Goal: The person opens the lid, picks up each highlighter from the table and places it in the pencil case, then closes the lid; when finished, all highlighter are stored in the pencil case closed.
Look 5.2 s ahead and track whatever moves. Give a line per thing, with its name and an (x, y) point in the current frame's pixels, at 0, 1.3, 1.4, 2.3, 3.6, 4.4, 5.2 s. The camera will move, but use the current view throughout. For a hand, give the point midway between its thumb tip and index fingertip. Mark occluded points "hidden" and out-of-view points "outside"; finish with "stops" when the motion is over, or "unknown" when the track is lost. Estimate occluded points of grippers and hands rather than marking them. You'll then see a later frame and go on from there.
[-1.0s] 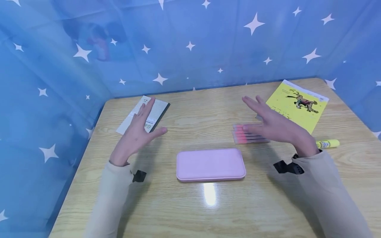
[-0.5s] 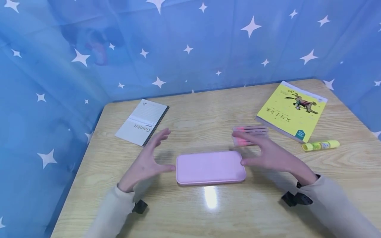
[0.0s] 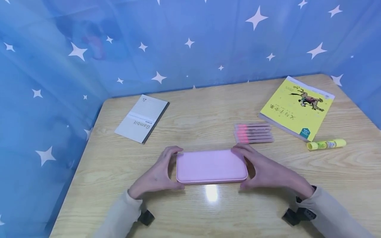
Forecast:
pink pencil case: (212, 167) (212, 167) (212, 167) (212, 165) (212, 157) stops
right hand: (240, 168) (240, 168) (239, 169) (239, 165) (245, 139) (243, 137) (275, 139)

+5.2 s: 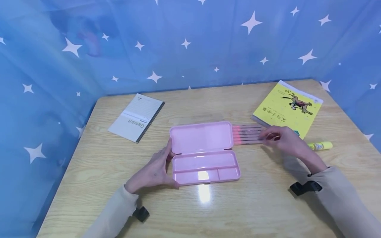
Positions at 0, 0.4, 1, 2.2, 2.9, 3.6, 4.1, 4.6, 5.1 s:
pink highlighter: (249, 142) (249, 144) (250, 133) (212, 159) (214, 164) stops
right hand: (267, 140) (268, 145) (271, 134) (231, 158) (231, 156) (247, 141) (264, 134) (263, 141) (264, 142)

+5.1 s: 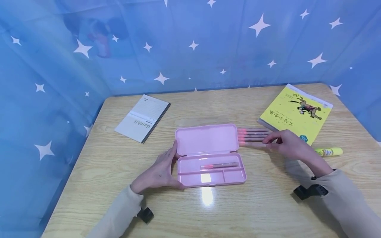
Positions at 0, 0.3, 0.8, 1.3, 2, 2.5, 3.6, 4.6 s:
pink highlighter: (254, 144) (255, 137) (250, 131) (220, 154) (217, 162) stops
right hand: (271, 145) (274, 138) (269, 134) (243, 153) (236, 161) (240, 156) (267, 138) (267, 143)

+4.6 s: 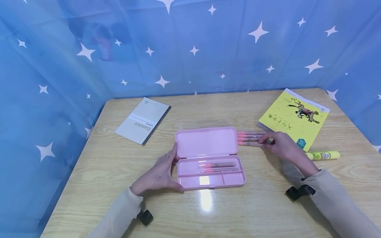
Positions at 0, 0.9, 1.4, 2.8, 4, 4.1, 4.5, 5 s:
pink highlighter: (251, 144) (250, 134) (224, 156) (218, 163) stops
right hand: (266, 145) (267, 133) (245, 156) (244, 154) (267, 141) (267, 142) (267, 145) (270, 140)

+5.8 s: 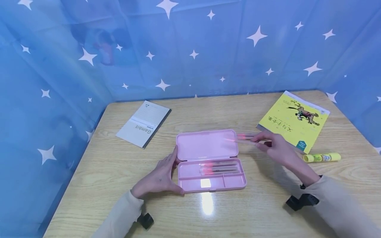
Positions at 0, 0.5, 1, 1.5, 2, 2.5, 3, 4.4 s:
pink highlighter: (241, 141) (220, 163) (218, 165) stops
pink highlighter: (246, 138) (246, 138) (246, 138) (246, 138) (246, 138) (246, 138) (252, 140) (251, 130)
right hand: (259, 143) (241, 162) (236, 164) (240, 160) (256, 141) (269, 135) (269, 140) (270, 133)

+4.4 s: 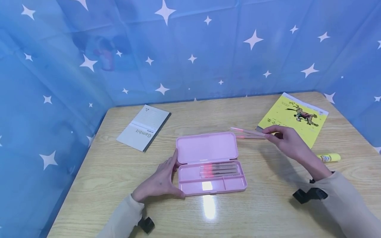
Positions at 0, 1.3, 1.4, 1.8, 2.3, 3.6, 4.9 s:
pink highlighter: (249, 132) (202, 184) (201, 184) (204, 189) stops
pink highlighter: (251, 138) (251, 138) (251, 138) (251, 138) hidden (250, 137) (237, 136)
right hand: (268, 134) (220, 181) (220, 182) (223, 175) (242, 147) (264, 131) (253, 139)

